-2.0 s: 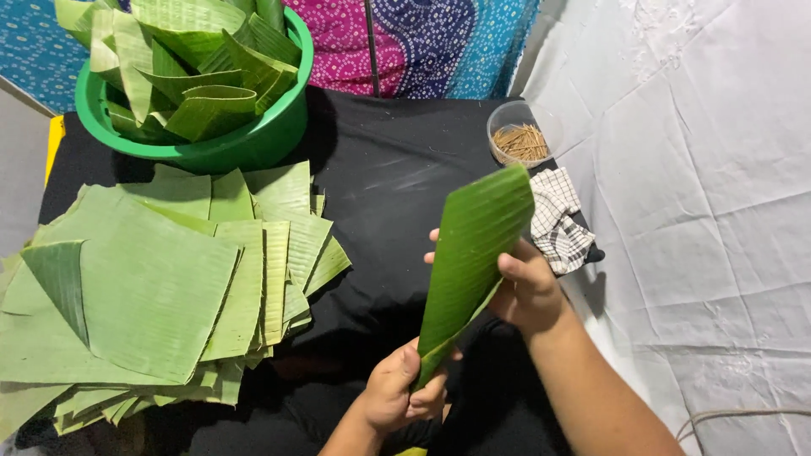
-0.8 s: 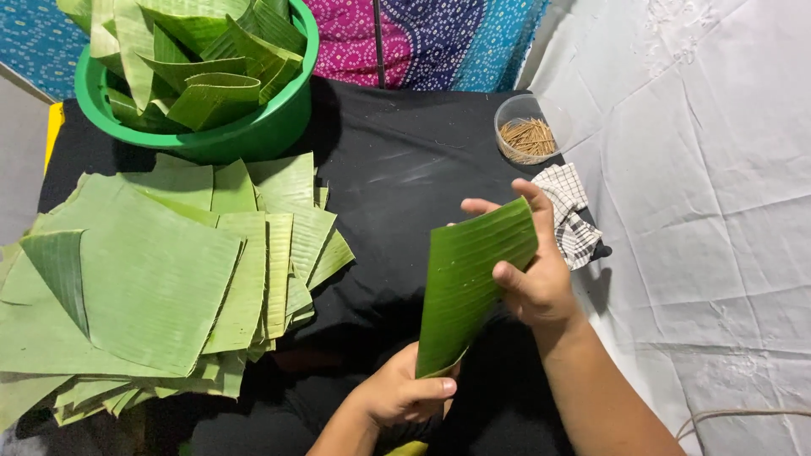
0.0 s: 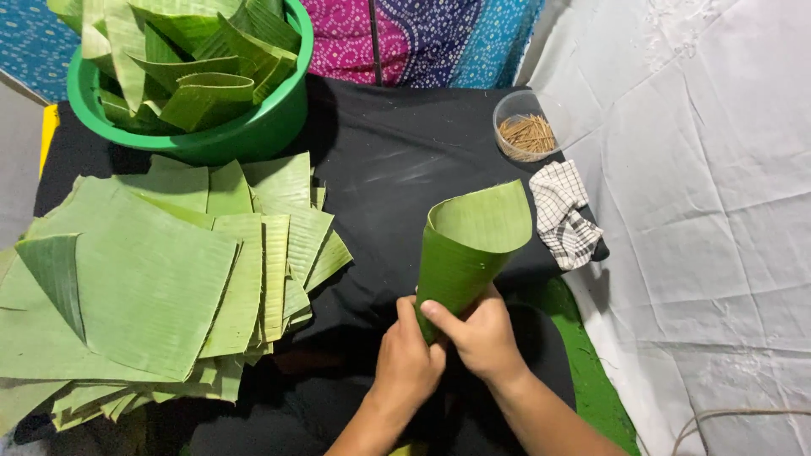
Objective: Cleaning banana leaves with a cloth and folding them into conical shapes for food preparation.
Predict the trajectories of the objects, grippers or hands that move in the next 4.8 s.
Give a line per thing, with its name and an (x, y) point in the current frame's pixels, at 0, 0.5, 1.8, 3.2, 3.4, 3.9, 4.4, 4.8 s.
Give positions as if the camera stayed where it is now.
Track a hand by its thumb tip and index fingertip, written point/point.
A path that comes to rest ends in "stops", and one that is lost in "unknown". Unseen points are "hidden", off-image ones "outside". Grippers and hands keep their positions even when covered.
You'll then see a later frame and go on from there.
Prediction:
rolled banana leaf cone: (466, 253) (479, 254) (422, 134) (454, 166) (457, 167) (443, 173) (455, 176) (455, 176)
left hand: (427, 343)/(420, 307) (452, 358)/(468, 339) (399, 215)/(438, 227) (423, 261)/(430, 228) (419, 269)/(430, 238) (399, 242)/(434, 265) (424, 253)/(441, 257) (411, 249)/(439, 237)
right hand: (430, 309)/(435, 278) (462, 303)/(450, 277) (428, 196)/(437, 173) (434, 212)/(450, 183) (450, 192)/(508, 129) (481, 176)/(458, 156) (462, 186)/(463, 162) (464, 182)/(459, 162)

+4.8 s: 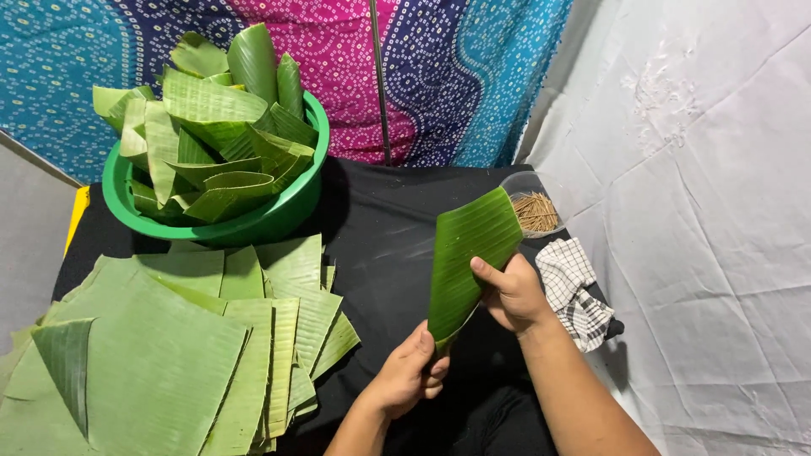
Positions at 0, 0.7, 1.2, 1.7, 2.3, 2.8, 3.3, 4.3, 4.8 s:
rolled banana leaf cone: (466, 256) (449, 246) (451, 243) (454, 240) (442, 246) (448, 245) (450, 247) (426, 226) (458, 168)
left hand: (425, 329)/(452, 314) (428, 334)/(444, 311) (424, 324)/(443, 315) (415, 318)/(426, 325) (399, 304)/(453, 351) (396, 308)/(430, 321) (393, 303)/(428, 317) (430, 322)/(435, 312) (464, 255)/(461, 240)
right hand: (476, 264)/(470, 243) (434, 322)/(434, 299) (440, 319)/(440, 296) (444, 314)/(444, 288) (438, 331)/(433, 303) (438, 324)/(434, 296) (436, 334)/(431, 303) (466, 297)/(460, 276) (525, 215)/(520, 212)

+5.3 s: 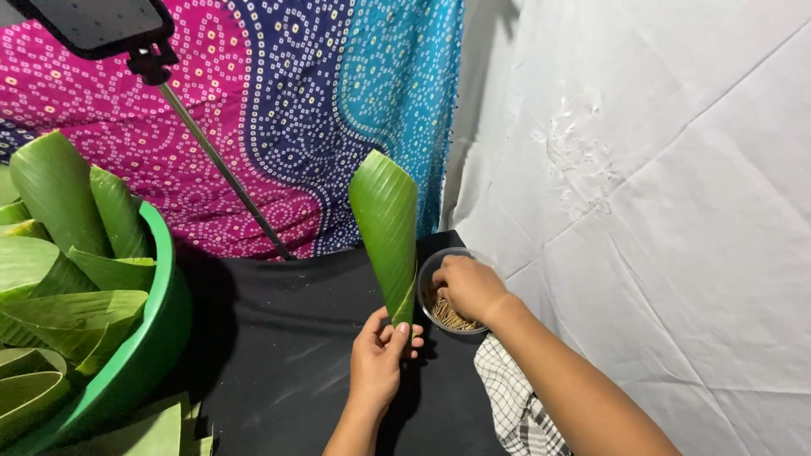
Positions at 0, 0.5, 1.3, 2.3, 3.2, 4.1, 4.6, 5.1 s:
rolled banana leaf cone: (387, 231) (384, 230) (345, 319) (336, 378) (337, 376) (344, 380) (346, 380) (336, 380)
left hand: (404, 327)/(402, 308) (402, 327)/(399, 309) (367, 441)/(367, 412) outside outside outside outside outside
right hand: (443, 292)/(439, 287) (443, 286)/(444, 287) (419, 433)/(412, 429) outside outside outside outside outside

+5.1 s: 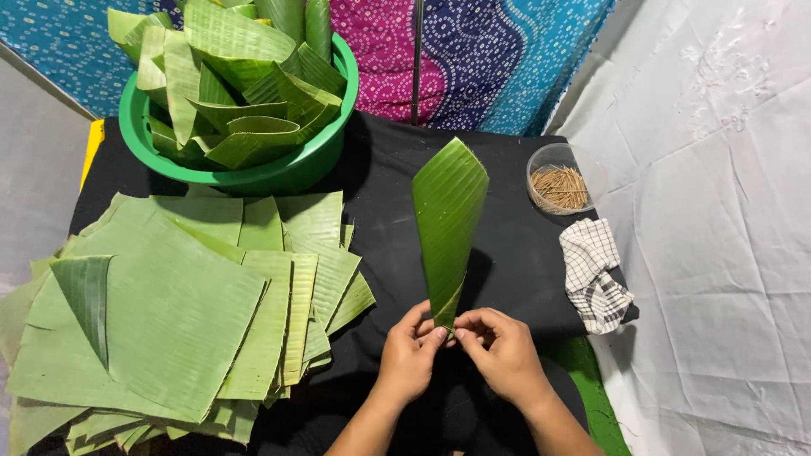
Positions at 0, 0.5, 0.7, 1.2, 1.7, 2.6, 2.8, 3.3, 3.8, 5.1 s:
rolled banana leaf cone: (449, 225) (453, 225) (455, 227) (459, 230) (473, 269) (468, 285) (474, 269) (456, 299) (475, 267) (470, 280)
white checkered cloth: (594, 275) (594, 275) (594, 275) (594, 275) (594, 275) (582, 254) (441, 300) (478, 244) (442, 274) (428, 306)
left hand: (442, 334)/(441, 303) (443, 336)/(445, 305) (443, 336)/(445, 305) (449, 341)/(450, 312) (451, 374)/(453, 349) (436, 339)/(444, 346) (435, 344)/(442, 350) (433, 345)/(440, 353) (433, 341)/(438, 350) (432, 349)/(436, 359)
right hand: (462, 335)/(457, 328) (459, 336)/(456, 333) (459, 336)/(457, 332) (461, 326)/(463, 289) (461, 323)/(463, 304) (582, 259)/(586, 236) (455, 339)/(430, 315) (483, 267)/(464, 247) (460, 322)/(431, 289) (429, 338)/(414, 315)

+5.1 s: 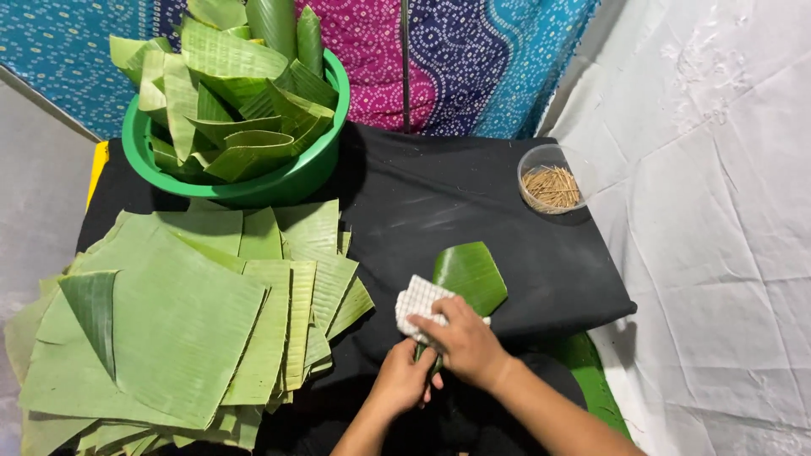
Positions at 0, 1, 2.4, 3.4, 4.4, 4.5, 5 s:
rolled banana leaf cone: (465, 282) (463, 249) (480, 266) (480, 273) (480, 271) (458, 297) (468, 285)
white checkered cloth: (424, 309) (545, 259) (447, 281) (448, 286) (443, 278) (457, 265) (517, 239)
left hand: (430, 352)/(434, 361) (424, 312)/(426, 272) (429, 334)/(430, 341) stops
right hand: (426, 340)/(411, 319) (550, 260)/(538, 242) (465, 315)/(432, 292) (456, 317)/(434, 294) (453, 305)/(430, 284) (462, 289)/(445, 271) (522, 245)/(508, 227)

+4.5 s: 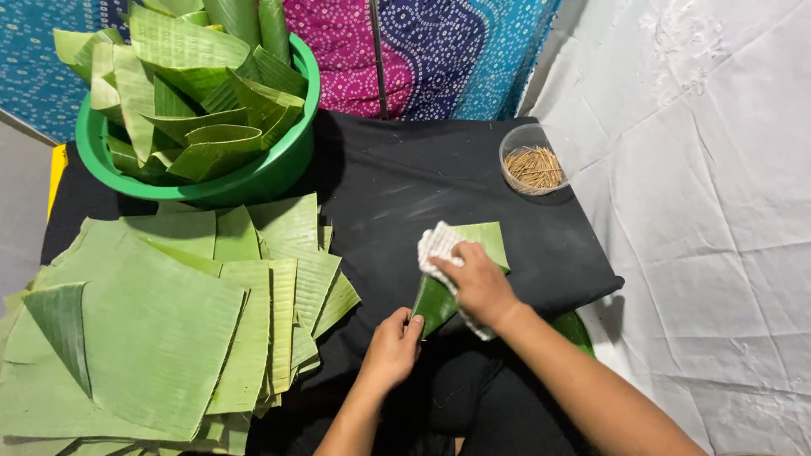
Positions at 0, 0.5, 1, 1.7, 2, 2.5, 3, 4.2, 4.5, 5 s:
rolled banana leaf cone: (446, 286) (456, 273) (469, 259) (462, 272) (457, 274) (438, 228) (380, 228) (231, 36) (248, 67) (245, 87)
white checkered cloth: (442, 255) (501, 224) (425, 276) (533, 227) (508, 208) stops
left hand: (416, 320)/(418, 335) (416, 320)/(419, 336) (422, 319)/(419, 334) (420, 320)/(423, 337) (425, 328)/(434, 336) (427, 323)/(432, 322) (393, 318)/(378, 290) (234, 152)/(223, 129) (223, 155)/(211, 118) (238, 160)/(206, 109)
right hand: (450, 277)/(432, 261) (508, 229)/(493, 212) (443, 311)/(416, 290) (542, 243)/(534, 222) (473, 318)/(488, 288) (446, 280)/(446, 250) (404, 285)/(399, 240) (258, 86)/(249, 45) (281, 119)/(274, 94) (276, 128)/(250, 78)

